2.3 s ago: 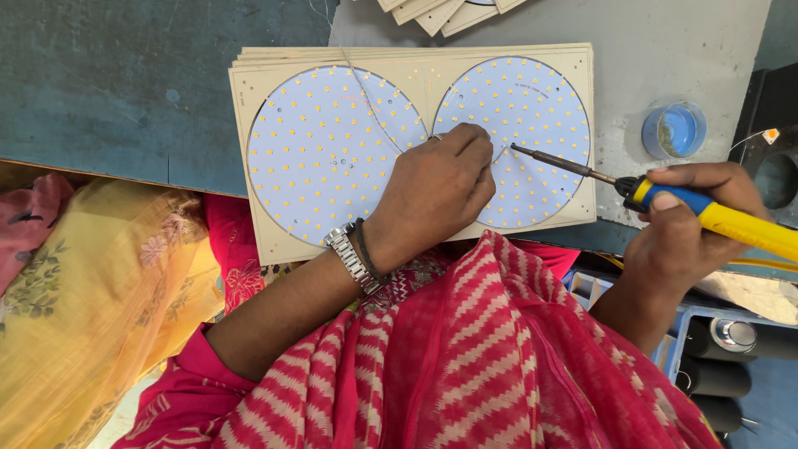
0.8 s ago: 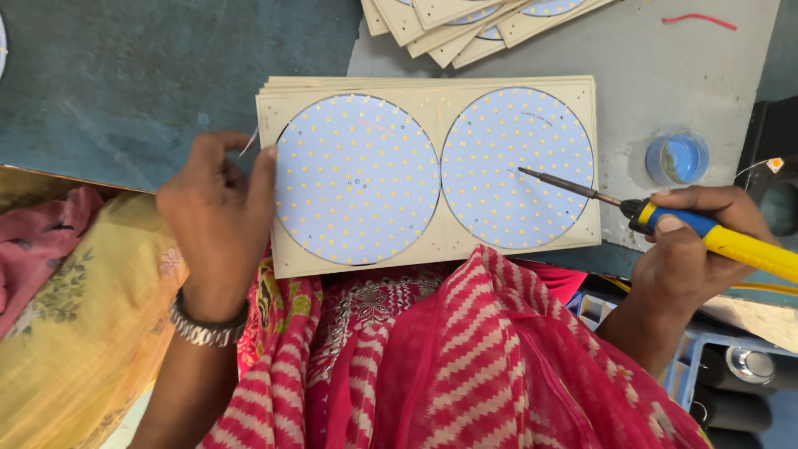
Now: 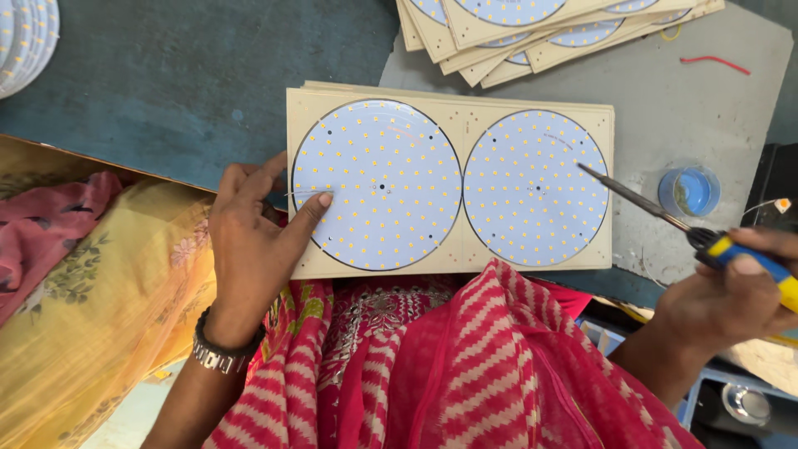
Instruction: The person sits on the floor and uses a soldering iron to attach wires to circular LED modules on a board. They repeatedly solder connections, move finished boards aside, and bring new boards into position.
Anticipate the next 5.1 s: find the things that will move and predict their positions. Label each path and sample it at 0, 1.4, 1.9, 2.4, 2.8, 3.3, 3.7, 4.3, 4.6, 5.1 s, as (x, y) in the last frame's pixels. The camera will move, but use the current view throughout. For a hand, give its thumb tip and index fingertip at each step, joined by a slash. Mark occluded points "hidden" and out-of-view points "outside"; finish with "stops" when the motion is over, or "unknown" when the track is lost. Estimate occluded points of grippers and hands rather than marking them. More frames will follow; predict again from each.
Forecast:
yellow and blue soldering iron: (729, 253) (701, 215) (700, 279) (701, 283) (701, 286) (682, 263) (679, 258) (686, 256) (686, 248) (699, 247)
thin silver solder wire: (287, 195) hidden (431, 193) (420, 169) (411, 148) (414, 144) (418, 148) stops
beige board with two round LED modules: (459, 186) outside outside stops
left hand: (325, 198)/(291, 151) (420, 16)/outside (507, 206)/(537, 175) (526, 195)/(536, 179) (510, 207)/(505, 203) (509, 212)/(502, 207) (513, 209)/(506, 204) (510, 211)/(500, 206) stops
right hand: (747, 270)/(743, 254) (710, 238)/(713, 213) (703, 289)/(724, 263) (710, 291)/(716, 269) (712, 290)/(702, 273) (684, 260)/(676, 248) (677, 253)/(672, 241) (682, 251)/(678, 240) (684, 242)/(680, 231) (697, 242)/(688, 233)

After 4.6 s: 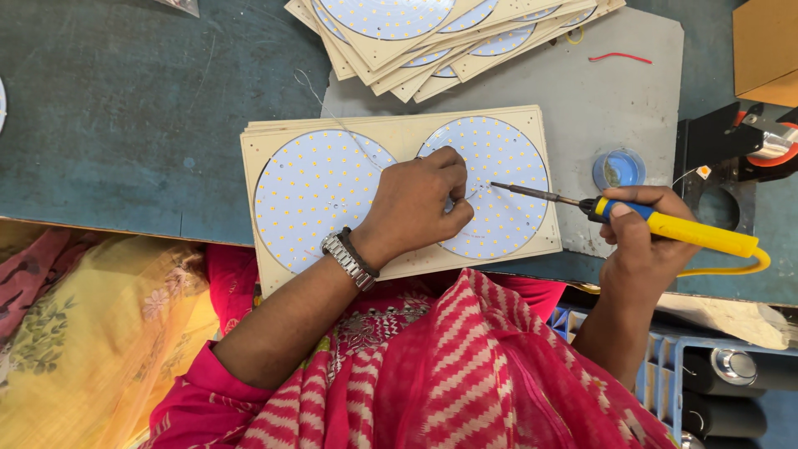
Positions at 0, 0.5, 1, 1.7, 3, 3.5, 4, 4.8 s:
yellow and blue soldering iron: (626, 213) (637, 211) (629, 209) (644, 215) (617, 209) (616, 212) (616, 208) (634, 210)
thin silver solder wire: (368, 156) (371, 154) (369, 153) (370, 156) (370, 154) (369, 152) (369, 150) (296, 180)
left hand: (464, 205)/(452, 201) (465, 202)/(452, 200) (465, 201)/(453, 197) (461, 197)/(453, 194) (462, 201)/(456, 194) (462, 196)/(459, 190) (462, 193)/(459, 187) (364, 186)/(355, 182)
right hand: (623, 208)/(619, 199) (633, 206)/(626, 200) (624, 207)/(620, 198) (642, 213)/(634, 204) (613, 206)/(608, 196) (607, 212)/(602, 199) (610, 212)/(602, 196) (630, 212)/(621, 199)

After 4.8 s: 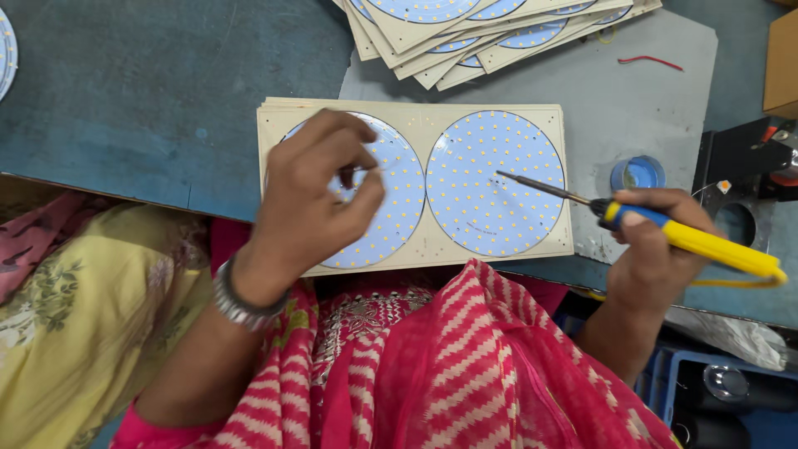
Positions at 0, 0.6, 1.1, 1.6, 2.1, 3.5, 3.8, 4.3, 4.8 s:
yellow and blue soldering iron: (641, 220) (572, 198) (507, 176) (498, 178) (491, 185) (468, 178) (469, 175) (465, 173) (475, 168)
thin silver solder wire: (304, 159) (231, 182) (220, 180) (224, 183) (218, 186) (200, 186) (186, 184) (163, 193) (154, 204)
left hand: (374, 170)/(366, 165) (345, 214)/(335, 210) (338, 210)/(329, 211) (340, 210)/(332, 209) (338, 206)/(329, 202) (316, 204)/(307, 201) (306, 206)/(296, 202) (290, 207)/(282, 203) (276, 205)/(272, 201)
right hand: (636, 220)/(629, 207) (573, 198)/(563, 187) (497, 169)/(493, 161) (484, 173)/(482, 161) (471, 181)/(469, 169) (442, 176)/(441, 163) (448, 171)/(446, 158) (442, 169)/(442, 159) (456, 165)/(454, 160)

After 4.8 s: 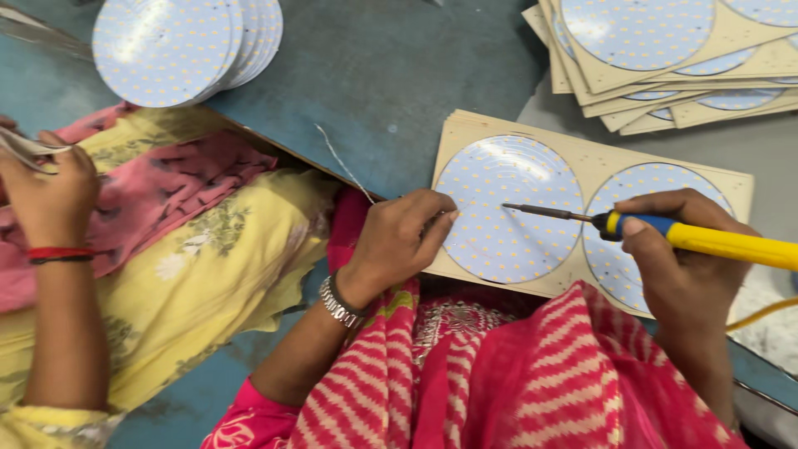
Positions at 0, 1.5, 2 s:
yellow and blue soldering iron: (648, 229) (744, 257) outside
thin silver solder wire: (362, 190) (417, 236) (425, 225)
left hand: (450, 214)/(447, 210) (437, 236)/(419, 249) (465, 230)/(433, 185)
right hand: (629, 222)/(625, 216) (738, 254)/(737, 237) outside

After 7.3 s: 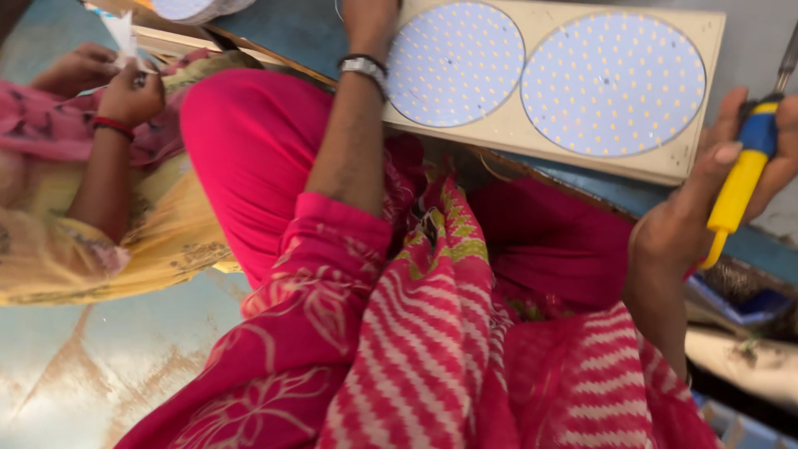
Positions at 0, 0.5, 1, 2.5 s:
yellow and blue soldering iron: (758, 131) (715, 115) (635, 104) (696, 197)
thin silver solder wire: hidden (305, 12) outside (514, 11)
stack of beige LED boards: (524, 72) (460, 21) outside outside
right hand: (732, 140)/(794, 105) (674, 134)/(739, 99) (590, 110)/(667, 101) (677, 188)/(741, 181)

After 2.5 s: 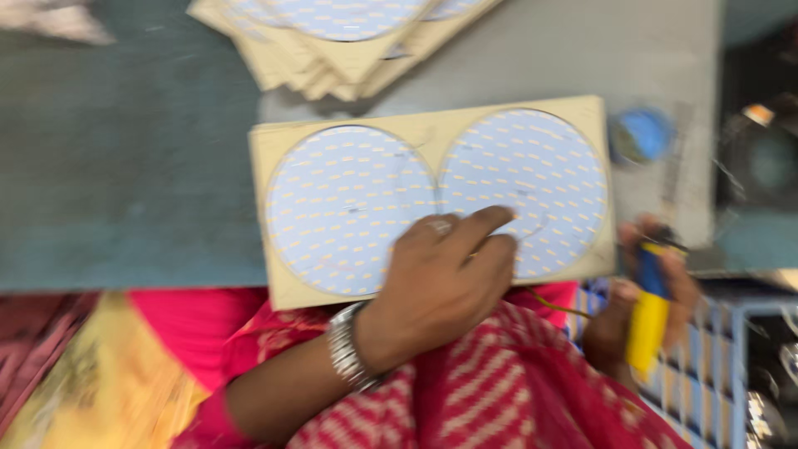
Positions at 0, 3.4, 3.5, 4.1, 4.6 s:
yellow and blue soldering iron: (653, 274) (680, 241) (700, 252) outside (757, 216)
thin silver solder wire: (430, 181) hidden (624, 436) (416, 189) (417, 190)
left hand: (499, 261)/(499, 252) outside outside/(643, 436) (525, 230)/(521, 215) (523, 227)/(520, 209)
right hand: (637, 273)/(677, 248) (675, 253)/(704, 226) (701, 277)/(735, 241) outside (784, 217)/(766, 205)

